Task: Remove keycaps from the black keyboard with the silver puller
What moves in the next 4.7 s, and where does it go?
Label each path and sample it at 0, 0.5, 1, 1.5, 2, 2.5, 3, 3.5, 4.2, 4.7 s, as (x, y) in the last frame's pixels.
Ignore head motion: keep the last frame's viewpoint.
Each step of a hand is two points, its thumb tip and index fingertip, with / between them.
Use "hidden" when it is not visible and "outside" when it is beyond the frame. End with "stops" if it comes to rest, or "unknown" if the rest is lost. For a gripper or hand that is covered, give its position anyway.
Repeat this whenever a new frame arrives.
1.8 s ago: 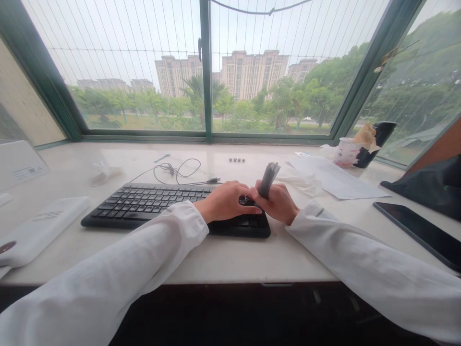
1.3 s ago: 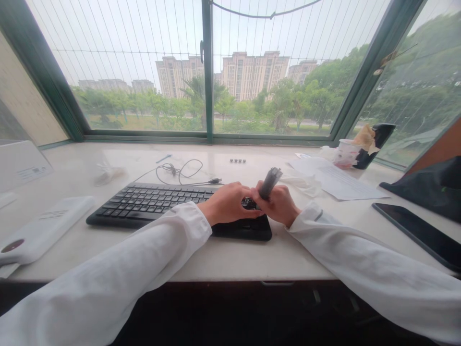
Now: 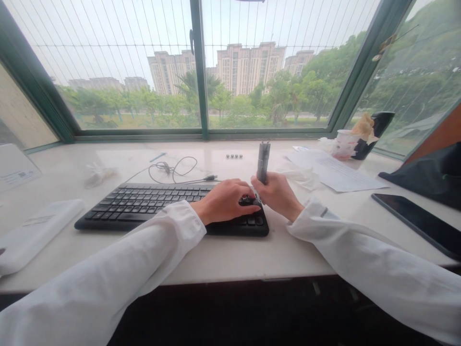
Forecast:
silver metal keycap puller: (262, 169) (262, 174) (261, 180) (264, 173) (261, 179) (261, 183) (263, 172) (260, 171) (275, 177) (281, 179)
left hand: (258, 208)/(255, 202) (259, 209)/(255, 201) (259, 212)/(255, 205) (263, 218)/(258, 197) (264, 215)/(256, 201) (262, 214)/(255, 201) (262, 211)/(254, 203) (255, 205)/(256, 203) (258, 220)/(256, 204) (260, 213)/(258, 202)
right hand: (253, 180)/(262, 193) (250, 181)/(258, 193) (250, 184)/(255, 196) (252, 182)/(258, 194) (250, 185)/(256, 196) (251, 188)/(254, 195) (252, 180)/(260, 193) (251, 185)/(259, 198) (249, 194)/(268, 198) (252, 188)/(269, 198)

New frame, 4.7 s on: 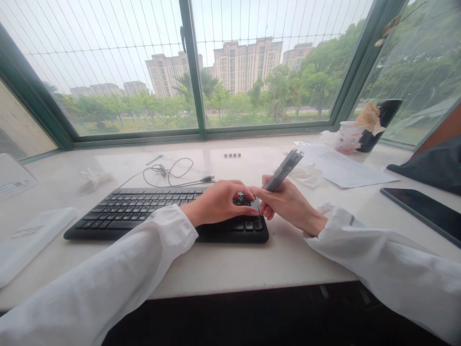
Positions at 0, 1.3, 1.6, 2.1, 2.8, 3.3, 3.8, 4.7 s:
silver metal keycap puller: (279, 177) (264, 175) (262, 174) (288, 157) (279, 159) (274, 162) (267, 161) (251, 165)
left hand: (259, 215)/(256, 203) (262, 215)/(259, 199) (261, 214)/(259, 201) (262, 214)/(255, 201) (262, 209)/(252, 202) (261, 208)/(250, 198) (265, 218)/(246, 197) (267, 219)/(237, 202)
right hand: (249, 188)/(267, 197) (248, 186)/(263, 193) (246, 186)/(258, 193) (256, 174)/(265, 182) (260, 173)/(267, 181) (253, 176)/(261, 185) (250, 178)/(259, 185) (243, 184)/(261, 189)

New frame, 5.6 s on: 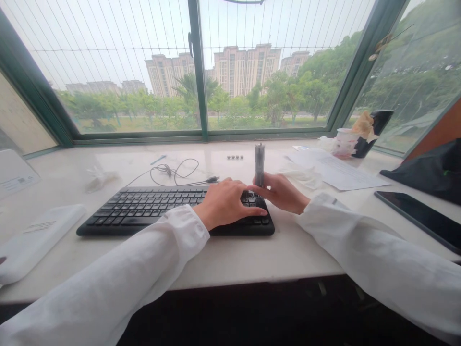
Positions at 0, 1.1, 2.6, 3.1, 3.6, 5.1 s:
silver metal keycap puller: (259, 170) (264, 187) (268, 193) (263, 179) (268, 174) (266, 173)
left hand: (267, 213)/(253, 192) (265, 211)/(261, 203) (267, 215)/(261, 208) (265, 206)/(254, 199) (264, 205)/(260, 195) (267, 206)/(259, 192)
right hand: (249, 187)/(258, 190) (253, 198)/(254, 198) (257, 199)/(258, 201) (253, 190)/(256, 191) (251, 185)/(262, 194) (250, 186)/(258, 193)

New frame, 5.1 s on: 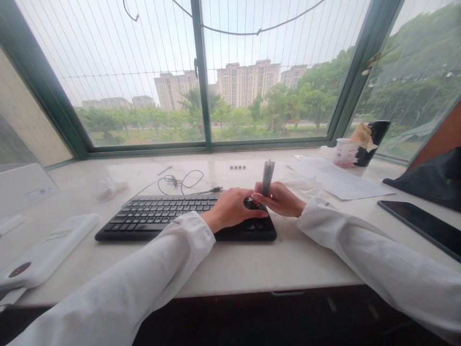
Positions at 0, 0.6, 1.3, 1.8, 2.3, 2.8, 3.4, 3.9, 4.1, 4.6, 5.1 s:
silver metal keycap puller: (267, 183) (265, 194) (273, 196) (273, 196) (275, 205) (274, 211) (275, 201) (271, 189) (268, 186) (269, 201) (274, 189)
left hand: (269, 215)/(261, 201) (264, 214)/(255, 211) (264, 216)/(258, 209) (269, 218)/(258, 209) (266, 216)/(259, 209) (265, 215)/(256, 210) (270, 216)/(261, 208) (271, 218)/(260, 207) (270, 218)/(261, 206) (266, 218)/(256, 211) (271, 217)/(249, 211)
right hand: (252, 195)/(259, 202) (250, 199)/(263, 209) (256, 197)/(266, 209) (256, 197)/(263, 208) (256, 202)/(267, 214) (256, 206)/(268, 216) (256, 200)/(262, 211) (256, 194)/(267, 208) (255, 191)/(266, 207) (254, 201)/(262, 212) (256, 196)/(268, 209)

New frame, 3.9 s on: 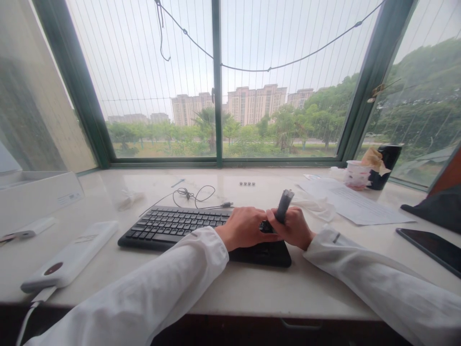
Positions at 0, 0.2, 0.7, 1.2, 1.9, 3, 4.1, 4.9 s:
silver metal keycap puller: (282, 209) (280, 205) (281, 221) (285, 209) (283, 203) (277, 196) (273, 198) (275, 194)
left hand: (283, 238)/(271, 226) (282, 238)/(272, 225) (278, 238)/(267, 230) (283, 237)/(260, 229) (284, 241)/(270, 224) (280, 272)/(272, 221) (279, 261)/(274, 216) (278, 260)/(269, 215)
right hand: (268, 212)/(278, 228) (267, 209)/(278, 227) (266, 220)/(274, 231) (268, 215)/(280, 229) (266, 211)/(277, 226) (265, 203)/(277, 221) (262, 206)/(274, 218) (264, 201)/(271, 213)

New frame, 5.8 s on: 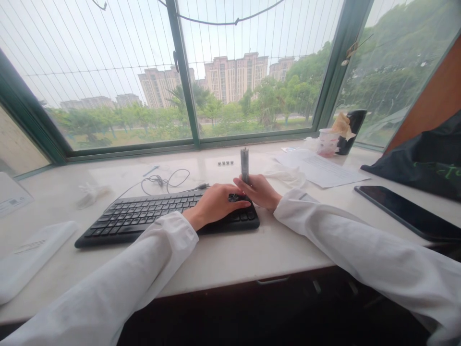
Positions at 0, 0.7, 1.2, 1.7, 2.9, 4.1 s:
right hand: (234, 181)/(246, 192) (236, 178)/(243, 190) (235, 183)/(245, 192) (234, 185)/(244, 194) (241, 169)/(243, 193) (236, 184)/(243, 193)

